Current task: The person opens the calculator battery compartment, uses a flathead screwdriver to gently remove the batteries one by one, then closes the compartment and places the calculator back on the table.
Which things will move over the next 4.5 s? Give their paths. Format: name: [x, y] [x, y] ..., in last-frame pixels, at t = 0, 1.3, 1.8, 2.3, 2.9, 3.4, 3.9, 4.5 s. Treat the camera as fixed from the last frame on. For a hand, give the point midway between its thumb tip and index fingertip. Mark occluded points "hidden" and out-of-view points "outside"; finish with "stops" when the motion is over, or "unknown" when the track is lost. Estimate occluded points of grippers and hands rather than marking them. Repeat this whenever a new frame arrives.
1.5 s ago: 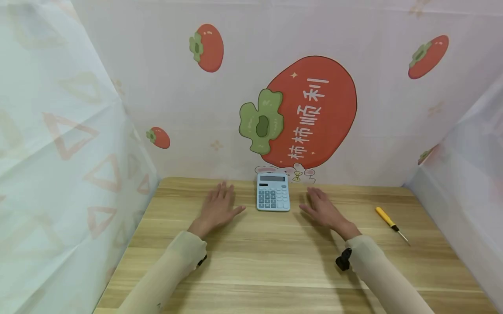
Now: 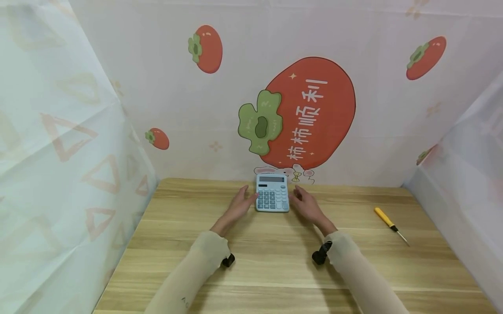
light blue calculator: [272, 193] [272, 193] [272, 193] [271, 197] [270, 202] [269, 205] stops
left hand: [248, 190] [258, 190] [256, 192] [253, 200] [253, 205] [251, 210] [250, 212] [252, 217]
right hand: [290, 190] [283, 190] [284, 192] [283, 196] [283, 201] [281, 205] [281, 207] [283, 200]

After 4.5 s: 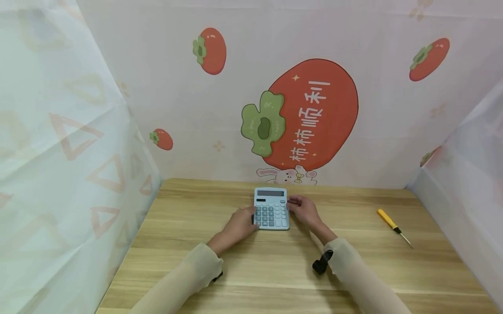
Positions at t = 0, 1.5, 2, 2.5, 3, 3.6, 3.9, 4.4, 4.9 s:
light blue calculator: [271, 208] [272, 208] [272, 208] [272, 205] [276, 199] [278, 189] [278, 189] [274, 189] [274, 192]
left hand: [254, 218] [258, 220] [258, 220] [255, 212] [257, 207] [259, 204] [264, 201] stops
right hand: [286, 201] [279, 193] [280, 195] [282, 192] [286, 185] [288, 176] [287, 173] [286, 175] [285, 179]

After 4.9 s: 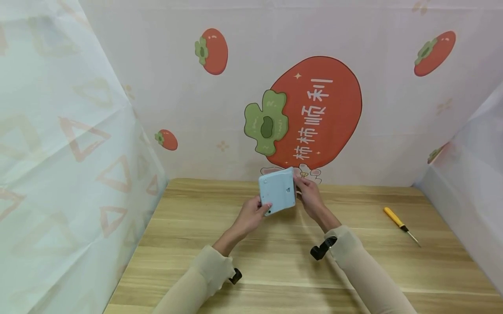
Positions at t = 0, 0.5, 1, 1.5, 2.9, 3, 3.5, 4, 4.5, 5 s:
light blue calculator: [277, 191] [277, 197] [277, 202] [281, 209] [282, 216] [282, 216] [282, 218] stops
left hand: [268, 201] [265, 206] [264, 208] [266, 216] [264, 228] stops
right hand: [289, 178] [286, 181] [284, 182] [279, 186] [270, 195] [270, 195] [270, 198] [270, 200] stops

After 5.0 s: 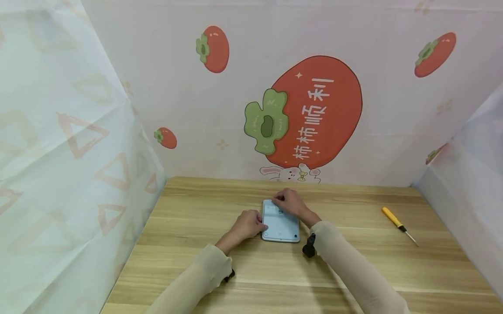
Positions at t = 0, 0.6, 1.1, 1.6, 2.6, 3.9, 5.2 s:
left hand: [261, 229] [261, 227] [261, 225] [259, 217] [270, 213] stops
right hand: [269, 202] [270, 202] [273, 203] [275, 207] [276, 212] stops

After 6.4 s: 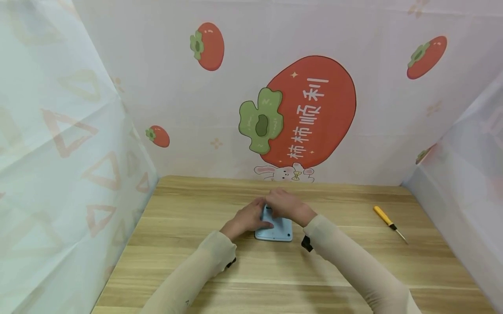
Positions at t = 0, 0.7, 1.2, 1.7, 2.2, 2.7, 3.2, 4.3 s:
small light blue battery cover: hidden hidden [268, 202] [268, 201] [268, 201] [269, 201] [271, 202] [280, 197]
right hand: [266, 212] [266, 212] [269, 212] [270, 213] [270, 210] [270, 207] [270, 205] [276, 195]

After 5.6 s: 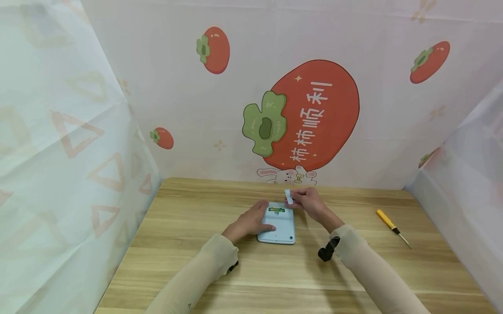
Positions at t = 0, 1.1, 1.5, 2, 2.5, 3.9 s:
small light blue battery cover: [288, 197] [304, 200] [309, 200] [316, 199] [325, 197] [340, 194]
right hand: [286, 194] [301, 196] [307, 196] [315, 196] [324, 194] [339, 193]

